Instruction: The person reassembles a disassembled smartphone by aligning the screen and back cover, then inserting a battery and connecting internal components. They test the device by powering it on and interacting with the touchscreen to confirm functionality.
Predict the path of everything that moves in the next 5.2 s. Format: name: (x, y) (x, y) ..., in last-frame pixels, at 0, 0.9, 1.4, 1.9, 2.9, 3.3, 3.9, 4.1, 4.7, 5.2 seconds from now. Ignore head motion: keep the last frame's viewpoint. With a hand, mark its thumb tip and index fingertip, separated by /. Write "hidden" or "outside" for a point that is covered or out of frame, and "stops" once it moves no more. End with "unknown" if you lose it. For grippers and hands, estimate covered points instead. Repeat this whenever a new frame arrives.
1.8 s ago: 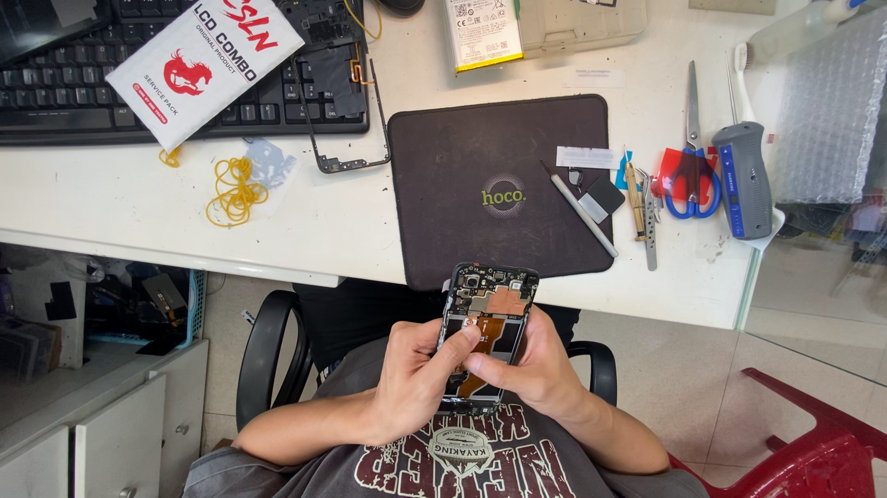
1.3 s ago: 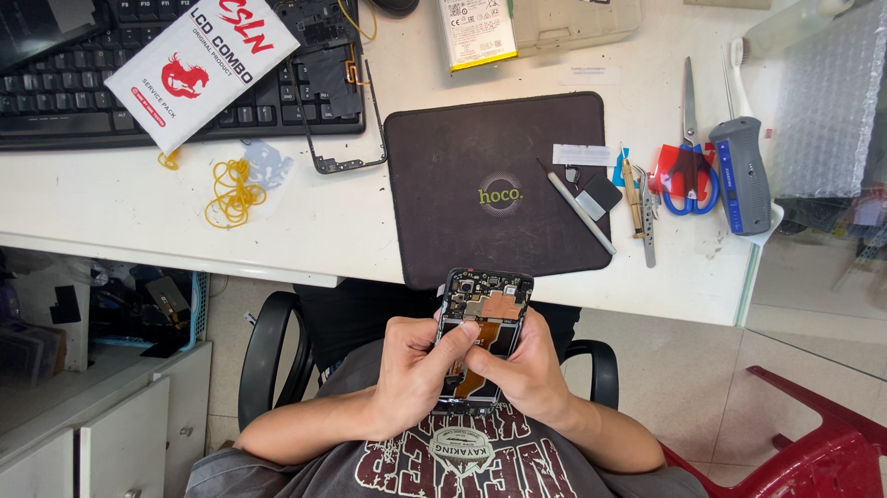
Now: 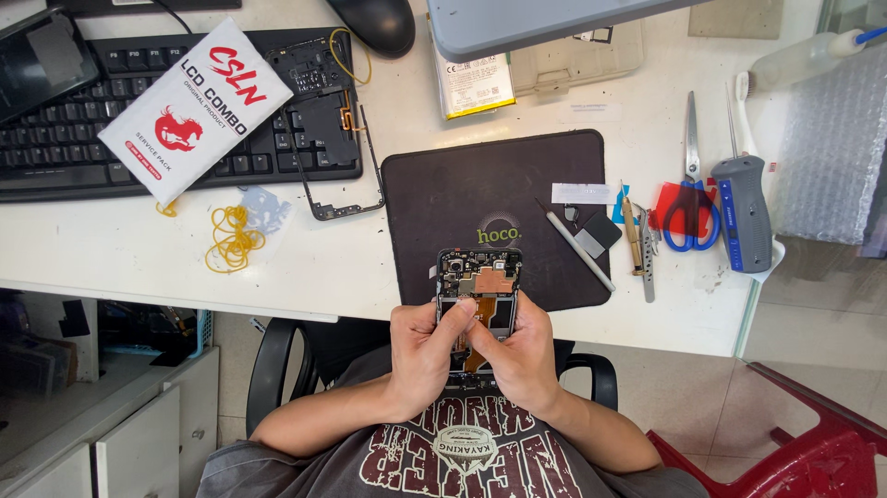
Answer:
opened smartphone with exposed circuit board: (477, 321) (473, 319) (471, 316) (469, 314) (457, 296) (462, 306) (454, 308) (443, 316) (388, 323) (373, 315)
silver phone battery with yellow edges: (473, 73) (473, 73) (473, 73) (473, 73) (473, 73) (473, 73) (473, 73) (471, 69) (469, 56) (471, 48)
left hand: (465, 305)/(471, 335) (455, 307)/(466, 333) (455, 303)/(471, 326) (455, 299)/(461, 333) (432, 324)/(459, 309) (439, 351)/(457, 252) (429, 363)/(456, 248) (424, 371)/(449, 257) (354, 375)/(397, 255) (344, 368)/(381, 247)
right hand: (469, 321)/(467, 297) (459, 324)/(461, 299) (458, 334)/(461, 304) (458, 329)/(461, 299) (449, 357)/(490, 266) (461, 369)/(498, 270) (449, 404)/(444, 322) (448, 423)/(435, 332) (445, 96)/(511, 17) (450, 79)/outside

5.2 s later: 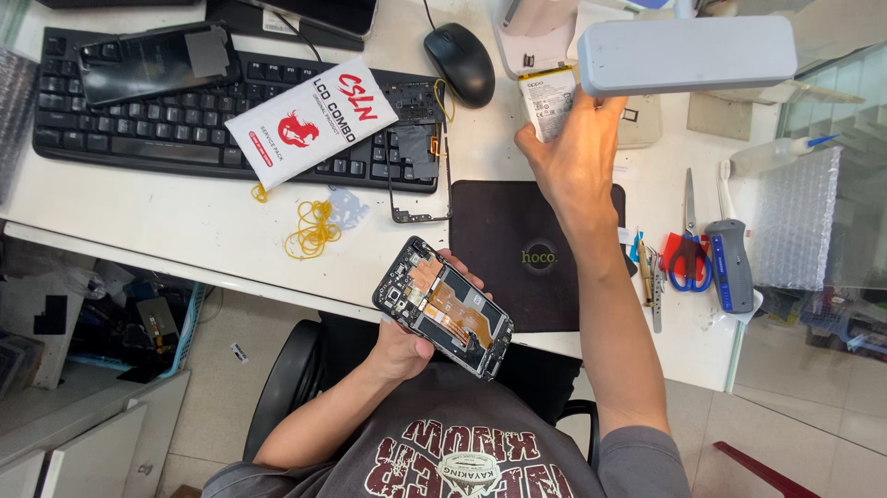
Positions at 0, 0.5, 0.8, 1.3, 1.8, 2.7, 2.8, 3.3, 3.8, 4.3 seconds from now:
opened smartphone with exposed circuit board: (443, 308) (436, 306) (444, 307) (469, 316) (478, 317) (475, 320) stops
silver phone battery with yellow edges: (552, 107) (560, 238) (535, 297) (509, 335) (508, 331) (505, 339) (514, 341) (501, 343) (497, 344) (490, 345)
left hand: (422, 348)/(448, 253) (415, 343)/(441, 240) (423, 351)/(442, 233) (455, 373)/(462, 262) (465, 375)/(469, 268) (460, 380)/(468, 271) (460, 382)/(468, 272) (464, 383)/(469, 272) (461, 381)/(471, 274) (452, 375)/(472, 272)
right hand: (523, 128)/(572, 76) (572, 267)/(560, 189) (529, 322)/(552, 235) (509, 370)/(512, 294) (507, 368)/(489, 298) (510, 376)/(493, 296) (513, 377)/(501, 295) (506, 375)/(485, 298) (500, 381)/(476, 299) (497, 383)/(469, 301)

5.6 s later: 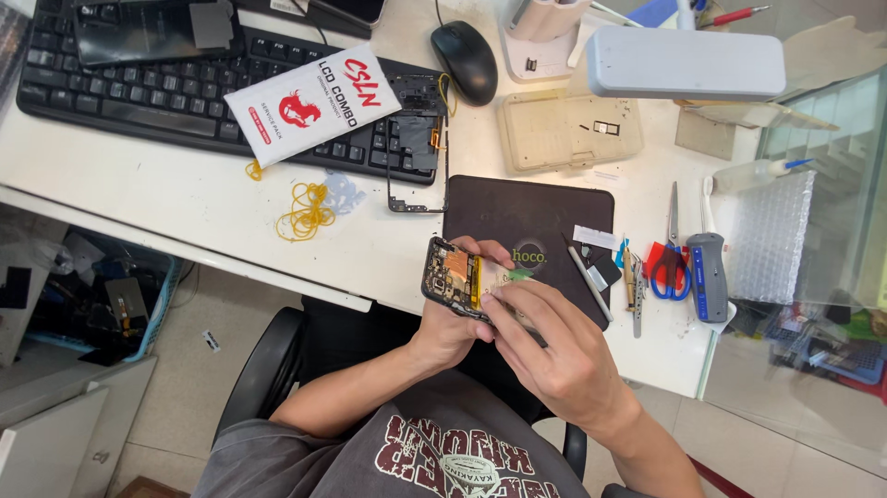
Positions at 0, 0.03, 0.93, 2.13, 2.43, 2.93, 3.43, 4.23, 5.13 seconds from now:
opened smartphone with exposed circuit board: (482, 288) (482, 289) (483, 310) (479, 303) (481, 299) (486, 298) (486, 287) (490, 287) (477, 262)
left hand: (486, 338)/(479, 252) (486, 339)/(480, 254) (487, 324)/(473, 309) (496, 316)/(479, 304) (497, 309)/(480, 299) (502, 305)/(489, 297) (505, 288)/(505, 270) (505, 285)/(505, 268) (466, 247)/(482, 221)
right hand: (497, 334)/(489, 296) (498, 333)/(489, 298) (504, 323)/(511, 313) (507, 311)/(514, 296) (506, 310)/(515, 295) (512, 309)/(521, 293) (518, 293)/(522, 279) (515, 291)/(519, 275) (528, 312)/(535, 274)

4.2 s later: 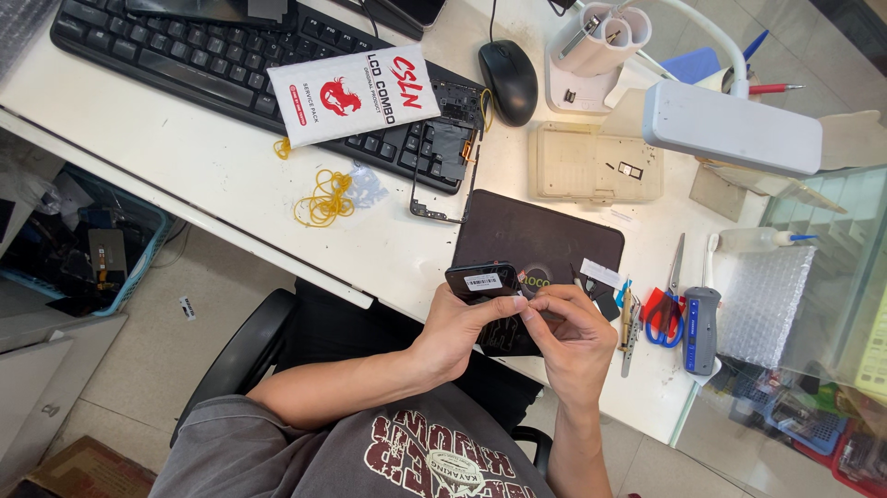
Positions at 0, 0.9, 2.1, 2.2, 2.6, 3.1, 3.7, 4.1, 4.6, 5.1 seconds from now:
opened smartphone with exposed circuit board: (496, 302) (488, 275) (525, 283) (522, 283) (513, 287) stops
smartphone with purple lock screen: hidden hidden outside outside outside outside outside outside (529, 198) (570, 182)
left hand: (517, 303)/(519, 286) (487, 259)/(504, 237) (484, 336)/(497, 320) (457, 316)/(469, 295) (463, 274)/(479, 232) outside outside outside (470, 161)/(542, 114) (497, 119)/(517, 58)
right hand: (524, 310)/(531, 295) (529, 333)/(542, 296) (512, 335)/(530, 306) (500, 333)/(526, 299) (489, 330)/(550, 278) (505, 331)/(566, 291) (537, 323)/(581, 288) (542, 319)/(586, 288) (544, 202)/(512, 159) (595, 212)/(546, 151)

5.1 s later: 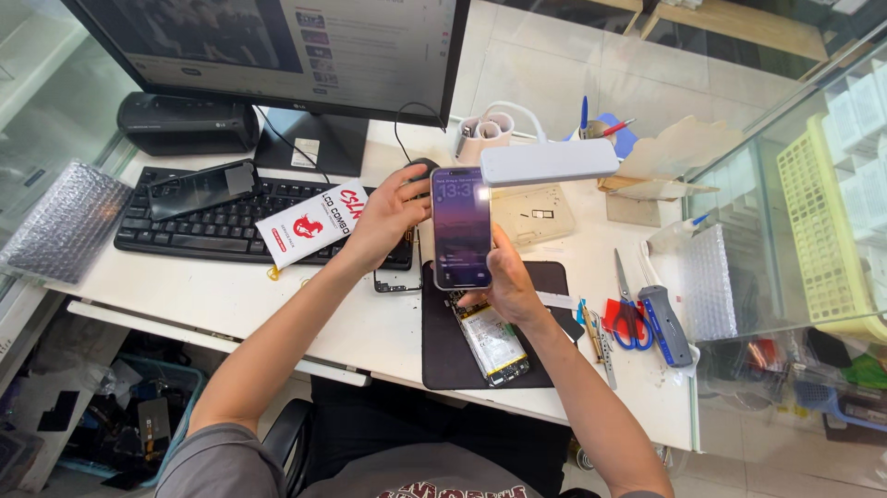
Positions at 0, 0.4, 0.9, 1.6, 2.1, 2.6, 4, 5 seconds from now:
smartphone with purple lock screen: (462, 228) (448, 230) (443, 233) (443, 231) (436, 234) (431, 236) (332, 144) (355, 146)
left hand: (425, 209)/(428, 169) (424, 230)/(419, 188) (424, 226)/(415, 193) (436, 237)/(414, 188) (432, 219)/(410, 193) (455, 247)/(408, 188) (331, 178)/(356, 126) (436, 295)/(476, 264)
right hand: (502, 246)/(468, 219) (488, 243)/(454, 225) (490, 243)/(450, 222) (469, 246)/(448, 230) (466, 245)/(441, 228) (461, 252)/(439, 229) (494, 251)/(471, 237) outside/(422, 460)

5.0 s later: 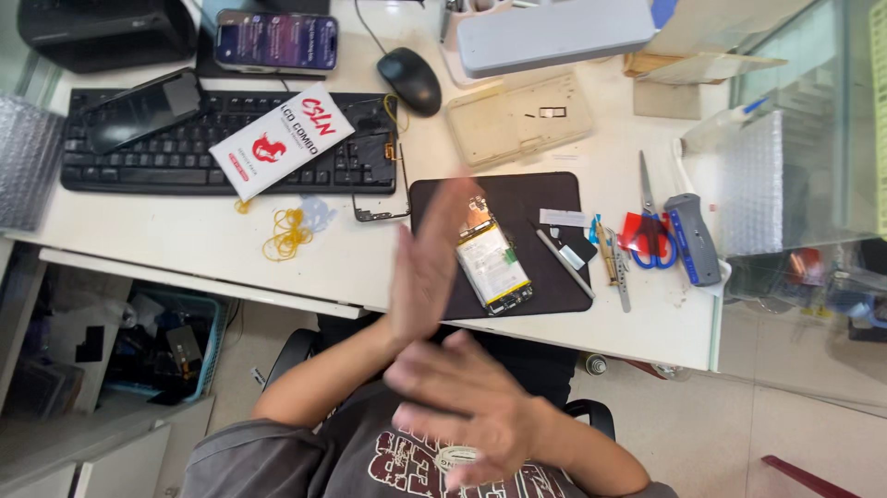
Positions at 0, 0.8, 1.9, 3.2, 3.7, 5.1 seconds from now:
bunch of yellow rubber bands: (286, 235) (286, 235) (286, 235) (286, 235) (286, 235) (210, 224)
left hand: (403, 241)/(456, 193) (449, 255)/(554, 263) (406, 273)/(404, 245) (401, 279)/(399, 271) (80, 465)/(68, 468) (221, 221)/(212, 206)
right hand: (455, 474)/(409, 416) (478, 373)/(502, 292) (580, 267)/(582, 246) (583, 266)/(580, 254) (580, 262)/(575, 250) (580, 256)/(574, 246)

